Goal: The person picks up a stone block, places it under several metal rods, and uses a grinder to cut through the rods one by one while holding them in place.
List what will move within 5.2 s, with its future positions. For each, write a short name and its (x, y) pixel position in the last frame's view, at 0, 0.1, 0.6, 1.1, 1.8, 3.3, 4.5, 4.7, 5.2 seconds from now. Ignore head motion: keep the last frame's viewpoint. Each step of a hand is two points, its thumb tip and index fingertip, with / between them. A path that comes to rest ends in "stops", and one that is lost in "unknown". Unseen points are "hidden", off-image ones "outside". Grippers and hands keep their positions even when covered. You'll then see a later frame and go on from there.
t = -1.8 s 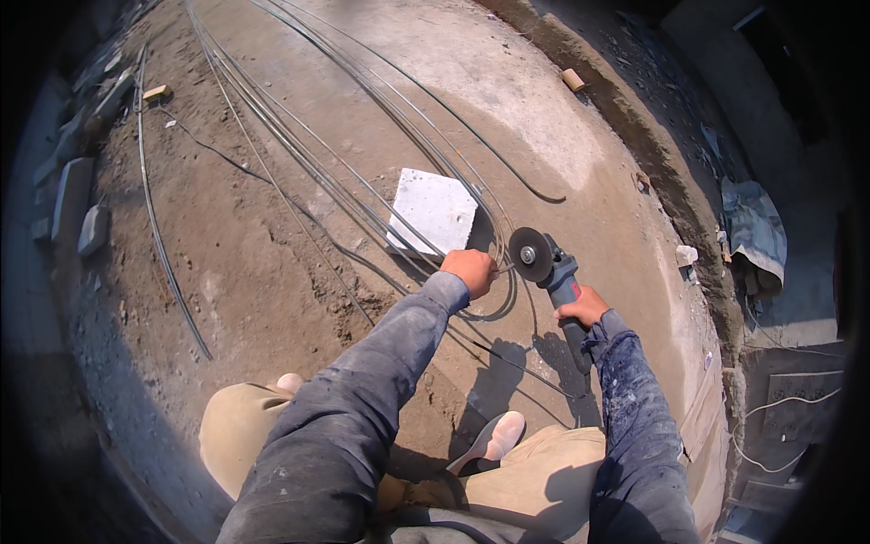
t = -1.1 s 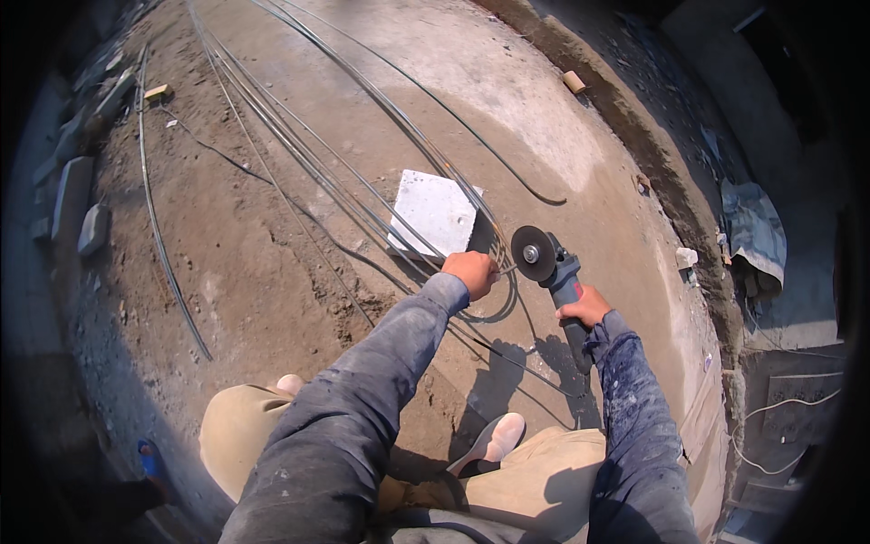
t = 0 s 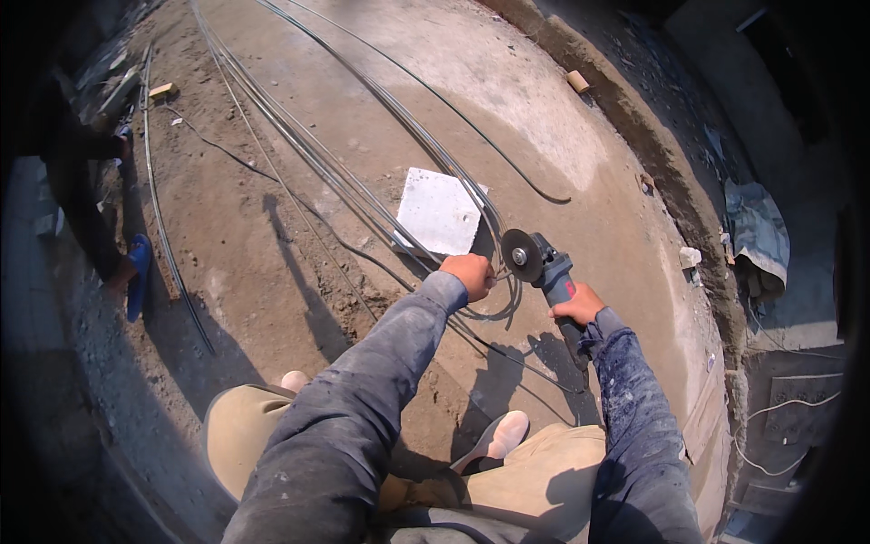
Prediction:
angle grinder: (551, 271) (553, 270) (580, 269) (583, 266) (605, 287) (611, 290) (571, 270) (564, 272) (562, 269)
long bent metal rod: (345, 171) (345, 173) (330, 188) (296, 204) (299, 171) stops
left hand: (490, 285)/(487, 280) (489, 286)/(486, 281) (460, 309)/(454, 310) (404, 305)/(398, 308) (497, 236)/(496, 237) (512, 223)/(510, 219) (490, 275)/(476, 274) stops
right hand: (552, 313)/(559, 299) (553, 311)/(559, 299) (573, 302)/(578, 294) (575, 298)/(579, 292) (595, 313)/(598, 309) (597, 310)/(599, 306) (570, 310)/(578, 296) stops

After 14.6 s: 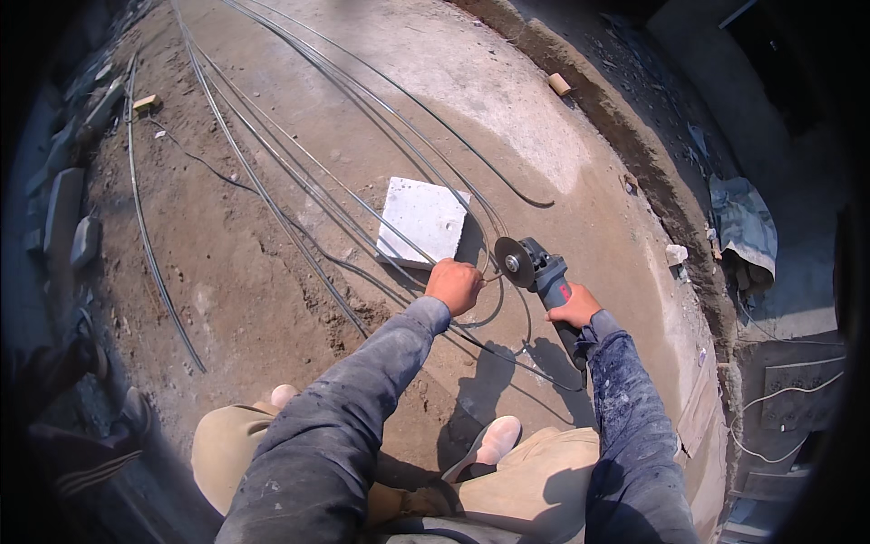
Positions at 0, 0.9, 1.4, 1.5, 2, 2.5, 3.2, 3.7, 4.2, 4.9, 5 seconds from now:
angle grinder: (545, 276) (547, 281) (550, 278) (557, 276) (579, 277) (574, 290) (592, 295) (564, 285) (558, 271) (548, 276) (547, 275)
long bent metal rod: (344, 186) (346, 185) (343, 186) (350, 184) (280, 213) (272, 210) stops
long bent metal rod: (321, 204) (321, 204) (321, 204) (321, 204) (321, 204) (321, 204) (321, 204) (321, 204) (338, 193) stops
metal rod piece with curved end: hidden hidden (401, 145) (401, 145) (401, 145) (410, 150) (459, 134) (449, 129) stops
left hand: (481, 285)/(474, 287) (482, 283)/(474, 284) (483, 281)/(476, 281) (490, 277)/(484, 276) (403, 345)/(394, 341) (470, 253)/(462, 248) (514, 221)/(519, 222) (459, 293)/(440, 295) (477, 277)/(456, 283) stops
right hand: (548, 317)/(556, 299) (550, 322)/(557, 304) (551, 318)/(558, 304) (555, 316)/(562, 303) (574, 314)/(580, 303) (569, 322)/(574, 315) (584, 328)/(587, 322) (563, 321)/(570, 309) (560, 313)/(568, 297) (554, 314)/(562, 298) (553, 314)/(562, 297)

